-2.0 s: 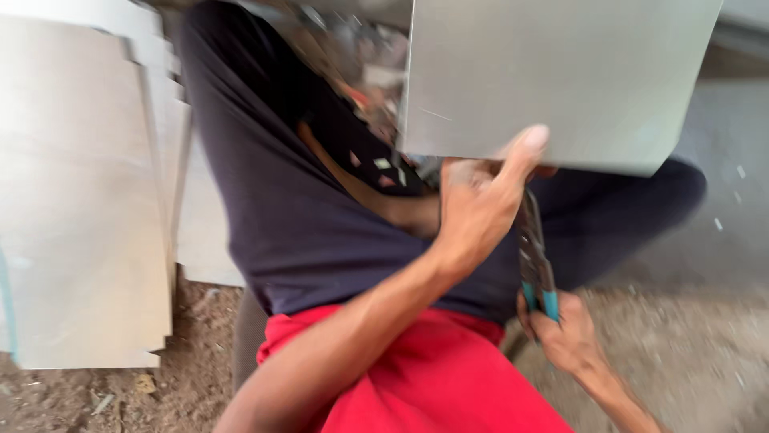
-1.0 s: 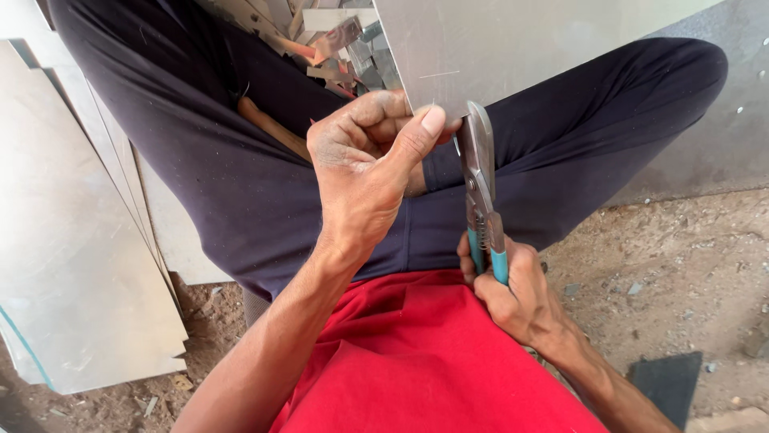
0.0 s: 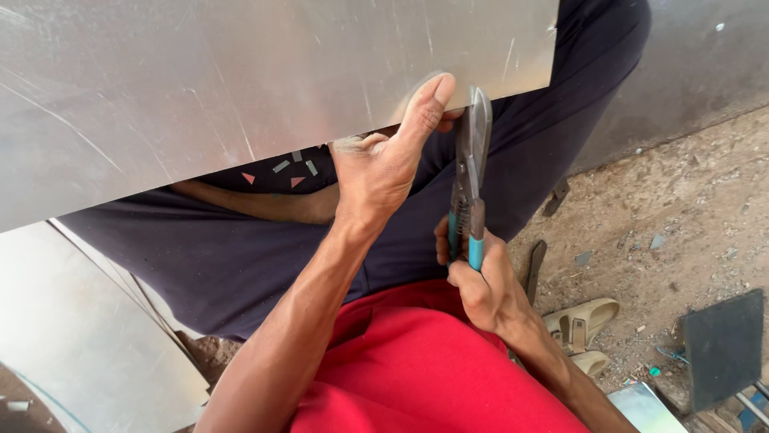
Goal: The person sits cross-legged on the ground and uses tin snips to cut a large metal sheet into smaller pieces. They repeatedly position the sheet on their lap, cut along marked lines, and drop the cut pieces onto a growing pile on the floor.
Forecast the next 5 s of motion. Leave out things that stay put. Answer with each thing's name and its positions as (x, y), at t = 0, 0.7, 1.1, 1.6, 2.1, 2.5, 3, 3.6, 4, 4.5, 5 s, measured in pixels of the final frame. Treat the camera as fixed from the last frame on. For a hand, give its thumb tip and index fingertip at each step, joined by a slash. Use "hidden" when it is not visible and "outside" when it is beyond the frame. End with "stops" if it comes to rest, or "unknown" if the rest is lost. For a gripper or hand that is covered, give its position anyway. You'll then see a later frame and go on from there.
tin snips with teal handles: (470, 180) (463, 220) (347, 200) (356, 203) (333, 194) (326, 197) (385, 199) (481, 178) (463, 184) (445, 175) (450, 211)
large metal sheet: (264, 82) (222, 76) (182, 65) (171, 65) (178, 60) (187, 52) (163, 48) (138, 74) (224, 94) (235, 105) (199, 69)
left hand: (440, 100)/(436, 76) (130, 133)/(124, 118) (194, 206)/(196, 197) (191, 211)/(193, 204) (214, 213)/(207, 210) (222, 212)/(225, 212) (166, 192)/(121, 185) (368, 97)/(364, 83) (435, 105)/(428, 82) (440, 115)/(433, 100) (378, 140)/(368, 112)
right hand: (457, 268)/(439, 239) (487, 294)/(453, 266) (400, 288)/(355, 236) (397, 268)/(382, 253) (380, 263)/(381, 262) (374, 272)/(372, 257) (424, 249)/(426, 248) (464, 267)/(440, 230) (434, 277)/(410, 223) (421, 264)/(410, 258) (446, 305)/(416, 245)

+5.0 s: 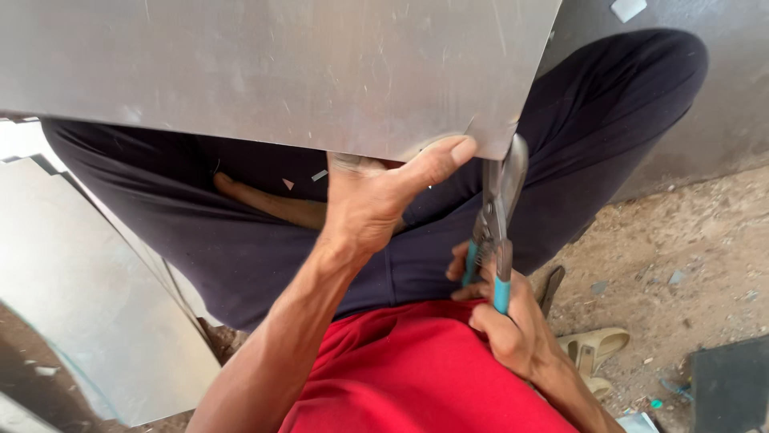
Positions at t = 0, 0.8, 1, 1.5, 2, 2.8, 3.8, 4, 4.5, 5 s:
tin snips with teal handles: (496, 223) (478, 217) (499, 236) (517, 226) (519, 214) (506, 192) (499, 187) (490, 189) (473, 192) (494, 217)
large metal sheet: (294, 66) (293, 73) (297, 65) outside (323, 28) (331, 57) (295, 53) (265, 70) stops
left hand: (451, 149)/(439, 120) (481, 148)/(463, 122) (489, 170)/(466, 144) (376, 175)/(356, 147) (368, 167)/(376, 178) (361, 200)/(333, 163) (202, 117)/(231, 95) (165, 182)/(159, 150) (60, 328)/(34, 301) outside
right hand: (484, 316)/(457, 253) (470, 300)/(453, 274) (497, 303)/(481, 291) (522, 282)/(507, 272) (542, 261)/(531, 255) (556, 244)/(555, 241) (529, 242)/(521, 246) (521, 242)/(520, 248) (499, 246)/(499, 250) (528, 282)/(520, 273)

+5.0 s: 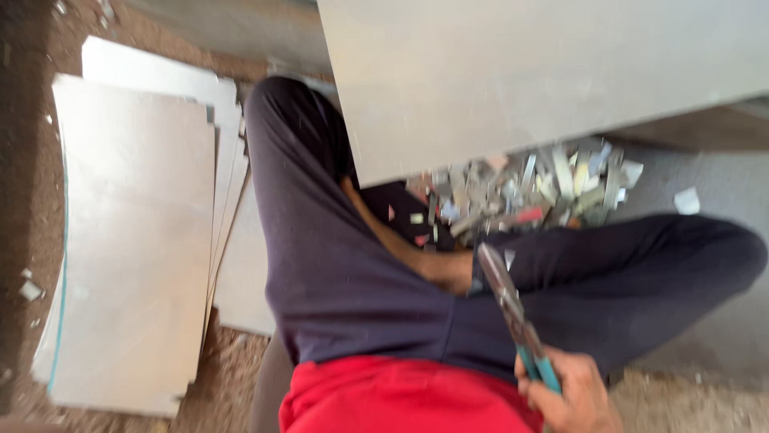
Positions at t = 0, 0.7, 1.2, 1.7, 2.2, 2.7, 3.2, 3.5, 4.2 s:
tin snips with teal handles: (517, 315) (508, 287) (451, 246) (440, 241) (518, 288) (509, 289) (509, 308) (521, 296) (524, 302)
large metal sheet: (529, 70) (529, 70) (471, 110) (456, 113) (419, 139) (420, 157) (384, 142) (380, 129) (468, 162)
left hand: (197, 187)/(177, 156) (271, 156)/(242, 125) (382, 177)/(383, 158) (376, 168)/(378, 170) (481, 204)/(487, 210) (500, 227)/(502, 227) (526, 212)/(510, 219) (506, 207)/(492, 205) (523, 229)/(517, 222)
right hand: (530, 383)/(524, 373) (520, 341)/(514, 342) (457, 326)/(434, 296) (450, 309)/(439, 302) (493, 359)/(480, 305) (484, 364)/(472, 316) (520, 338)/(515, 328) (505, 356)/(495, 349) (488, 361)/(473, 326)

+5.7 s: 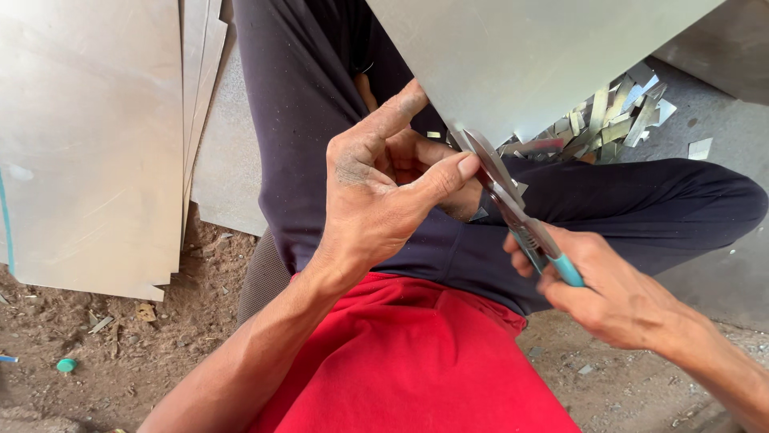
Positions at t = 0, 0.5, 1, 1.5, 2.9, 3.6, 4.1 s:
tin snips with teal handles: (518, 213) (575, 278) (535, 268) (518, 243) (348, 218) (519, 212) (498, 190)
large metal sheet: (535, 58) (550, 86) (596, 112) (641, 139) (191, 156) (116, 130) (116, 130)
large metal sheet: hidden hidden hidden hidden outside outside (612, 2)
left hand: (467, 158)/(441, 75) (558, 194)/(544, 190) unknown
right hand: (552, 291)/(516, 251) (574, 340)/(561, 312) (546, 343)/(524, 306) (527, 330)/(500, 278) (393, 286)/(377, 285) (508, 281)/(494, 263) (487, 275)/(468, 238)

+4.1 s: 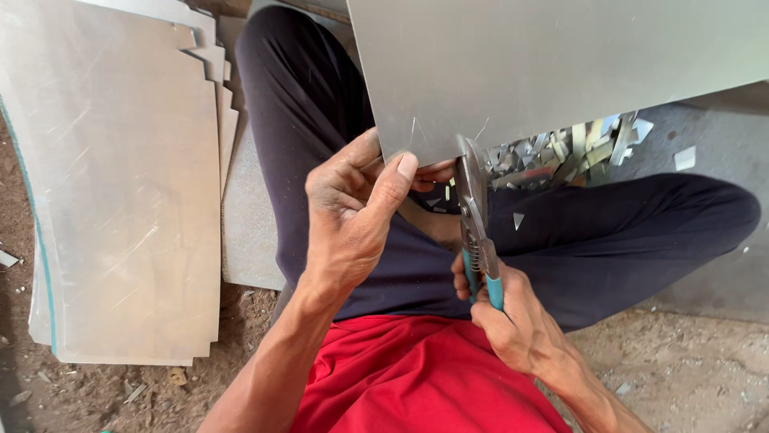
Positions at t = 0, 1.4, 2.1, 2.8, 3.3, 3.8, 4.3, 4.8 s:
tin snips with teal handles: (477, 226) (555, 280) (563, 262) (547, 265) (498, 223) (492, 247) (508, 244) (560, 275)
large metal sheet: (541, 63) (494, 129) (481, 137) (486, 101) (472, 85) (504, 99) (522, 115) (500, 98)
left hand: (409, 160)/(428, 139) (571, 215)/(569, 214) (569, 220)/(564, 216) (478, 204)/(453, 167) (398, 201)/(362, 140) (443, 192)/(413, 133) (465, 198)/(451, 140) (471, 165)/(471, 164)
right hand: (477, 308)/(457, 273) (528, 355)/(513, 290) (524, 321)/(511, 303) (554, 324)/(532, 301) (535, 287)/(502, 258) (497, 333)/(468, 276) (511, 325)/(493, 305) (537, 348)/(516, 317)

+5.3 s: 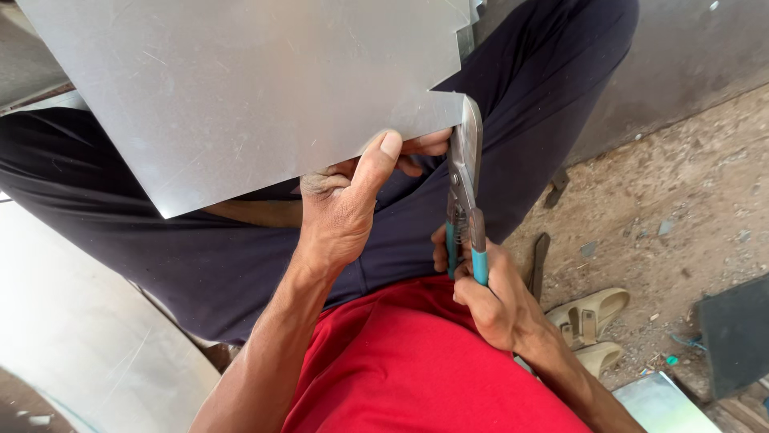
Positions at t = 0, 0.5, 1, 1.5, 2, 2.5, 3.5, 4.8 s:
tin snips with teal handles: (466, 192) (463, 205) (454, 202) (398, 240) (426, 218) (472, 204) (317, 153) (396, 169)
large metal sheet: (264, 87) (271, 101) (270, 99) (367, 94) (349, 53) outside (74, 13) (283, 17)
left hand: (391, 143)/(420, 138) (401, 148)/(407, 132) (355, 160)/(354, 142) (284, 225)/(278, 210) (229, 138)/(226, 138) (284, 113)/(293, 98) (131, 217)/(104, 226) (218, 155)/(228, 128)
right hand: (465, 288)/(439, 253) (457, 293)/(435, 260) (455, 286)/(436, 270) (449, 309)/(415, 274) (475, 267)/(470, 262) (494, 256)/(489, 260) (369, 192)/(361, 183) (439, 241)/(420, 218)

